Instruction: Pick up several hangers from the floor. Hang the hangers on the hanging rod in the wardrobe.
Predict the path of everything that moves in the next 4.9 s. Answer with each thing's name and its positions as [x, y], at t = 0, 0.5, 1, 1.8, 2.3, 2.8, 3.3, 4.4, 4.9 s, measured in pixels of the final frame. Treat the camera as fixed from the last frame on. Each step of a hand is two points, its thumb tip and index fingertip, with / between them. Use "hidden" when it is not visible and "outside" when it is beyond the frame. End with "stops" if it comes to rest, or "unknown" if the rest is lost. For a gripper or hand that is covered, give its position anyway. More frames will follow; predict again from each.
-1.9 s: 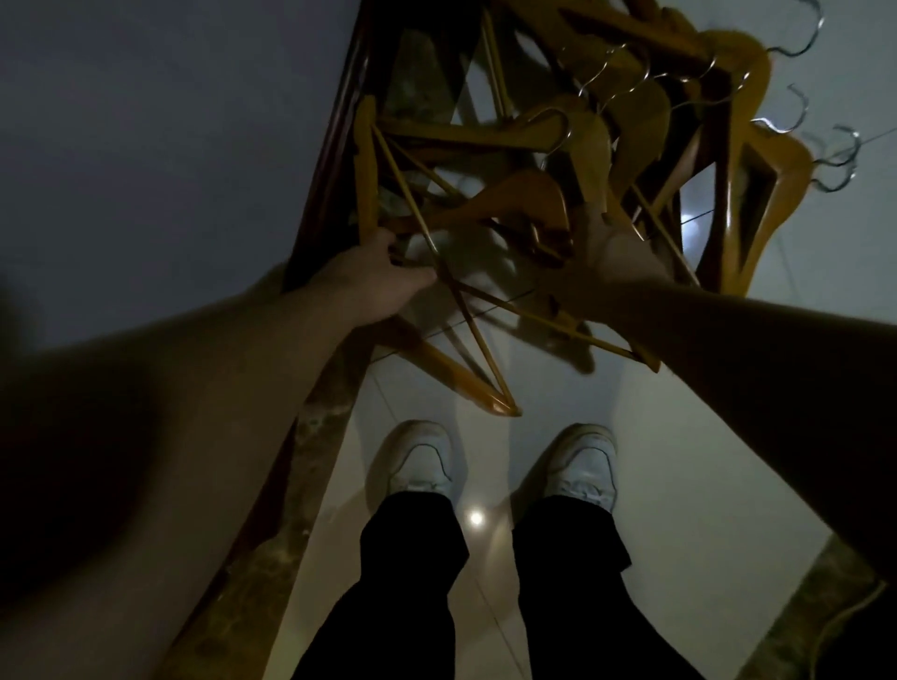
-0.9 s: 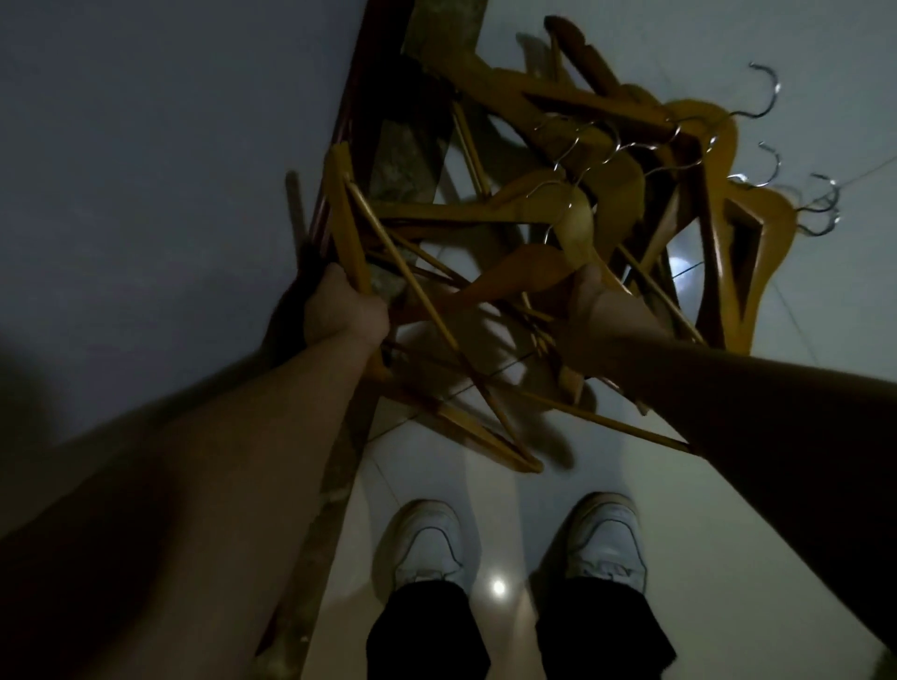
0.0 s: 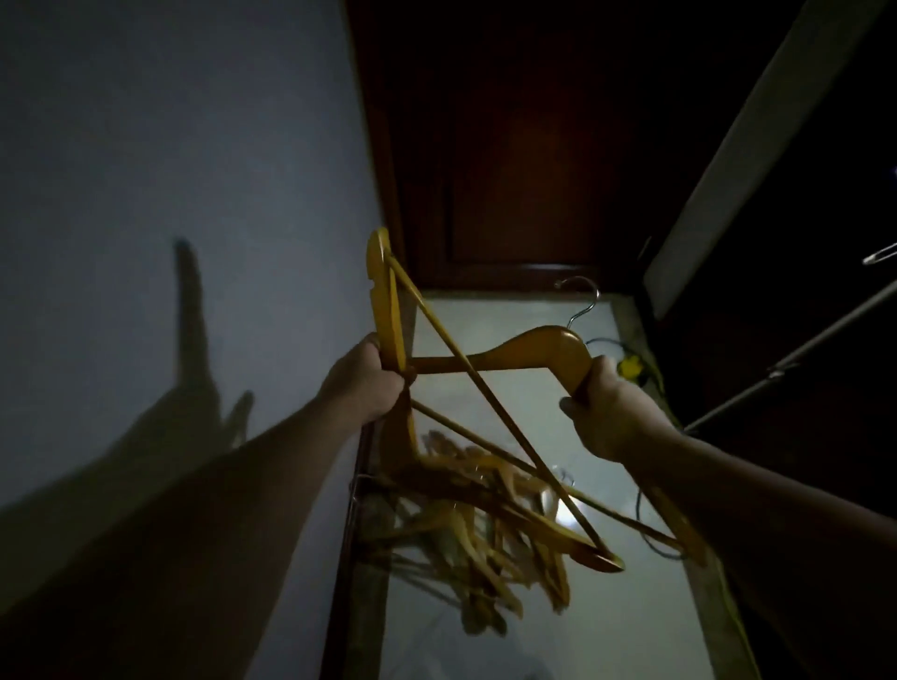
light wooden hanger: [435, 442] outside hidden hidden hidden hidden hidden hidden hidden
orange-brown wooden hanger: [540, 386] outside hidden hidden hidden hidden hidden hidden hidden
left hand: [410, 369]/[402, 355] outside unknown
right hand: [564, 395]/[587, 385] outside unknown

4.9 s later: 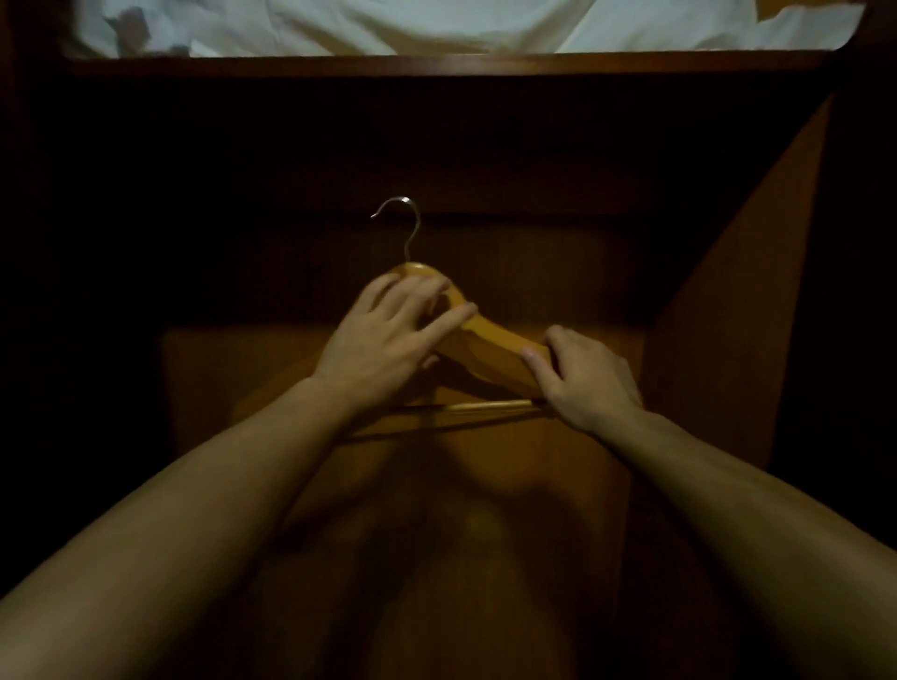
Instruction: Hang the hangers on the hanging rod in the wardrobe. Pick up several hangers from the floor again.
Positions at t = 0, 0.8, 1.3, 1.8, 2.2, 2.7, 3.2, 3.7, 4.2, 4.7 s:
light wooden hanger: [418, 315] [474, 346] [451, 348] [439, 360] [437, 360] [440, 361] [438, 371] [438, 371] hidden hidden
left hand: [436, 361]/[464, 297] [419, 362]/[404, 366] [400, 361]/[386, 364] [393, 373]/[380, 376] [399, 373]/[384, 369] [405, 371]/[380, 355] [319, 372]/[272, 343] outside unknown
right hand: [522, 349]/[536, 357] [554, 357]/[578, 380] [519, 358]/[537, 378] [502, 366]/[518, 383] [499, 373]/[515, 384] [492, 367]/[507, 364] [376, 369]/[399, 348] outside/[14, 449] unknown

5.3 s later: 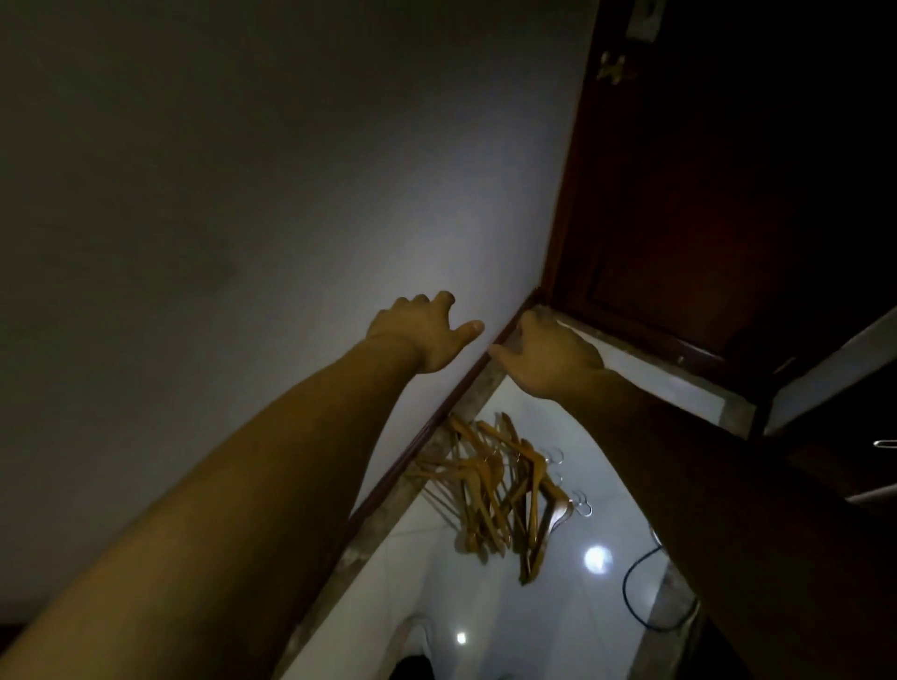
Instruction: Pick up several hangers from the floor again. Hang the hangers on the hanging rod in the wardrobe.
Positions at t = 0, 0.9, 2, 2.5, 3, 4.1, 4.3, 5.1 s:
pale wooden hanger: hidden [455, 434] [467, 480] [466, 479] [478, 433] outside outside hidden
orange-brown wooden hanger: hidden [477, 458] [477, 458] [479, 460] [492, 416] outside outside hidden
left hand: [479, 320]/[443, 294] [464, 429]/[451, 428] [484, 490]/[475, 495] [485, 493]/[478, 490] [498, 450]/[492, 446] [678, 19]/[677, 12] outside unknown
right hand: [489, 342]/[520, 325] [476, 445]/[492, 449] [488, 498]/[494, 502] [486, 499]/[488, 499] [497, 461]/[495, 456] [691, 75]/[674, 43] outside unknown

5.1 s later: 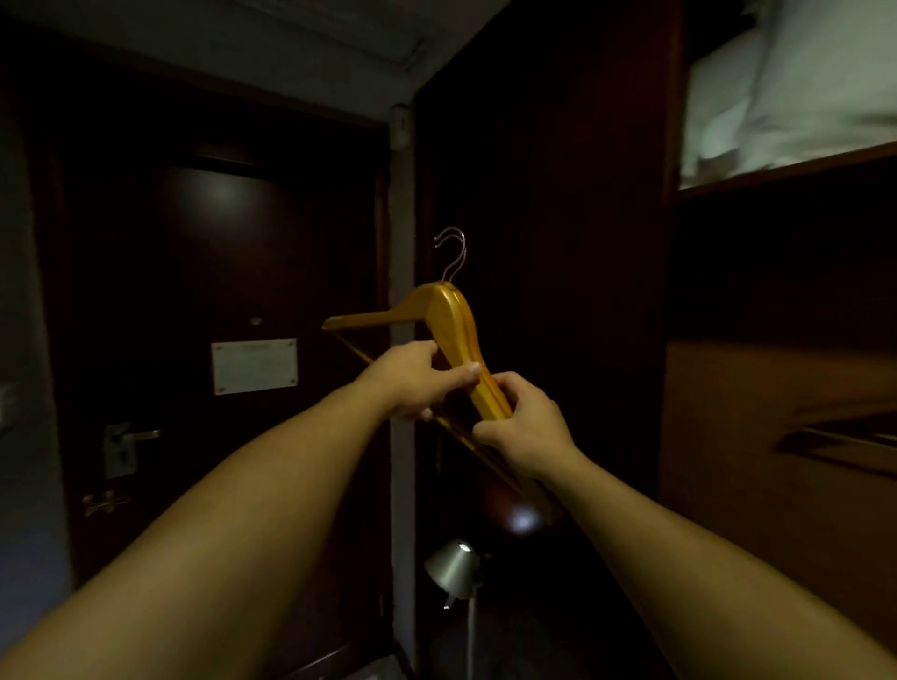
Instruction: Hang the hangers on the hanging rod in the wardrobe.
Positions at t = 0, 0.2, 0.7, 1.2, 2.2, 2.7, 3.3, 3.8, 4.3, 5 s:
pale wooden hanger: [435, 334] [591, 338] outside outside outside outside outside outside outside outside
orange-brown wooden hanger: [453, 328] [596, 332] outside outside outside outside stops
left hand: [480, 363]/[457, 373] [565, 354]/[534, 341] [862, 408]/[840, 370] outside outside outside outside outside outside outside/[858, 380]
right hand: [471, 429]/[478, 387] [651, 443]/[643, 390] outside outside outside outside outside outside outside outside

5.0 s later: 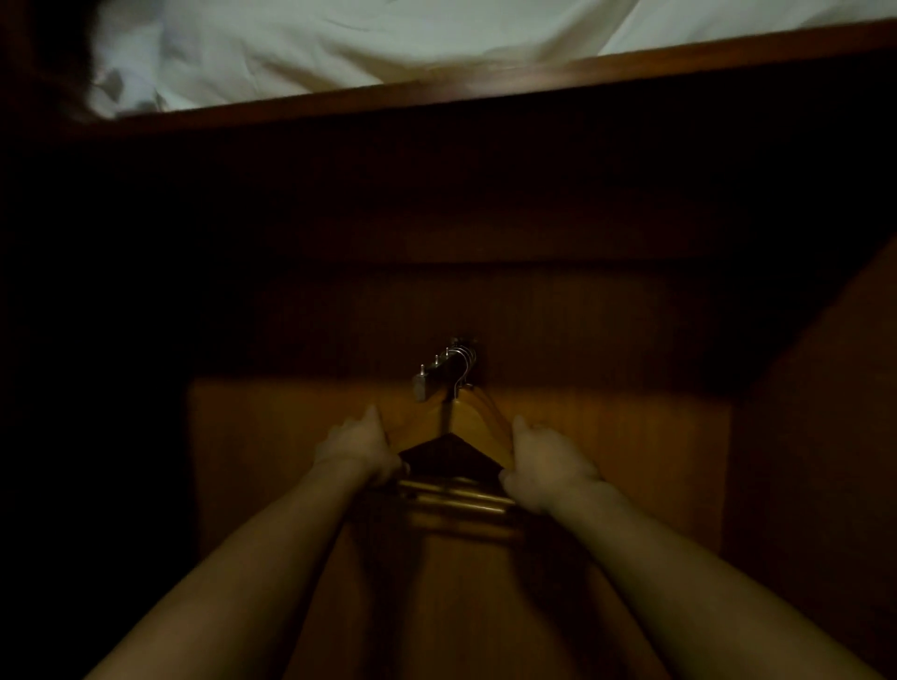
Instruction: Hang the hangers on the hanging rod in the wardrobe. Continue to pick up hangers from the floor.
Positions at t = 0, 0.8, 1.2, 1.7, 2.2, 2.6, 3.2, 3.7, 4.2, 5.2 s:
pale wooden hanger: [448, 437] [440, 457] stops
left hand: [408, 468]/[376, 420] [259, 521]/[205, 454] outside unknown
right hand: [502, 468]/[511, 435] [298, 539]/[322, 494] [1, 659]/[82, 548] unknown

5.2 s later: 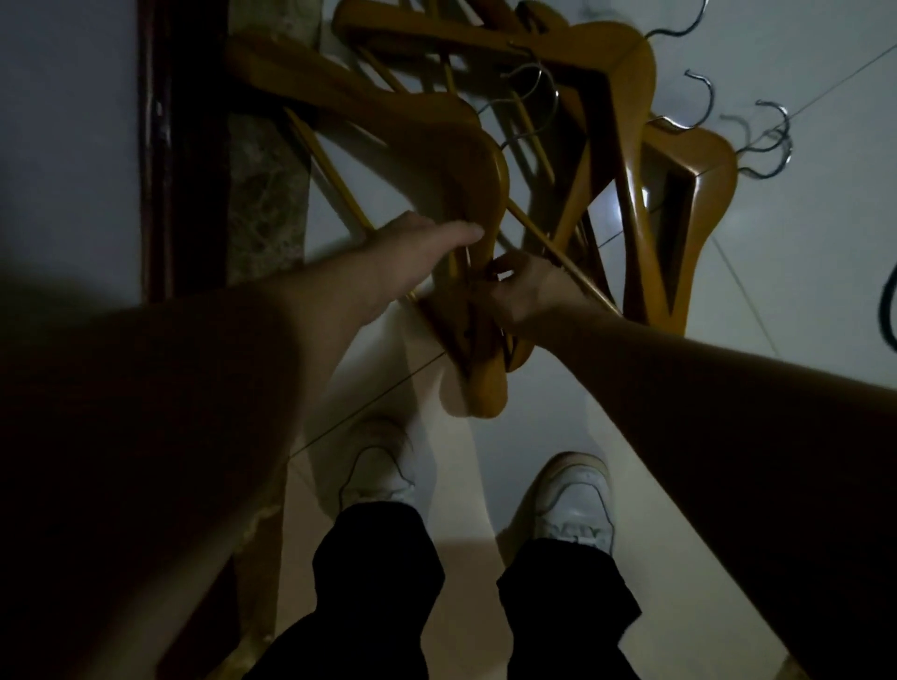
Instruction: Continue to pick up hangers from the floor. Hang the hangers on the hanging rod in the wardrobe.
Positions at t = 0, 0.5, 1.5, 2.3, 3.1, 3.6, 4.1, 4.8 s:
wide-shouldered wooden hanger: [448, 171] [434, 157] hidden hidden hidden hidden hidden hidden
left hand: [481, 231]/[447, 231] [496, 235]/[467, 227] unknown
right hand: [472, 274]/[485, 277] [455, 272]/[457, 259] unknown

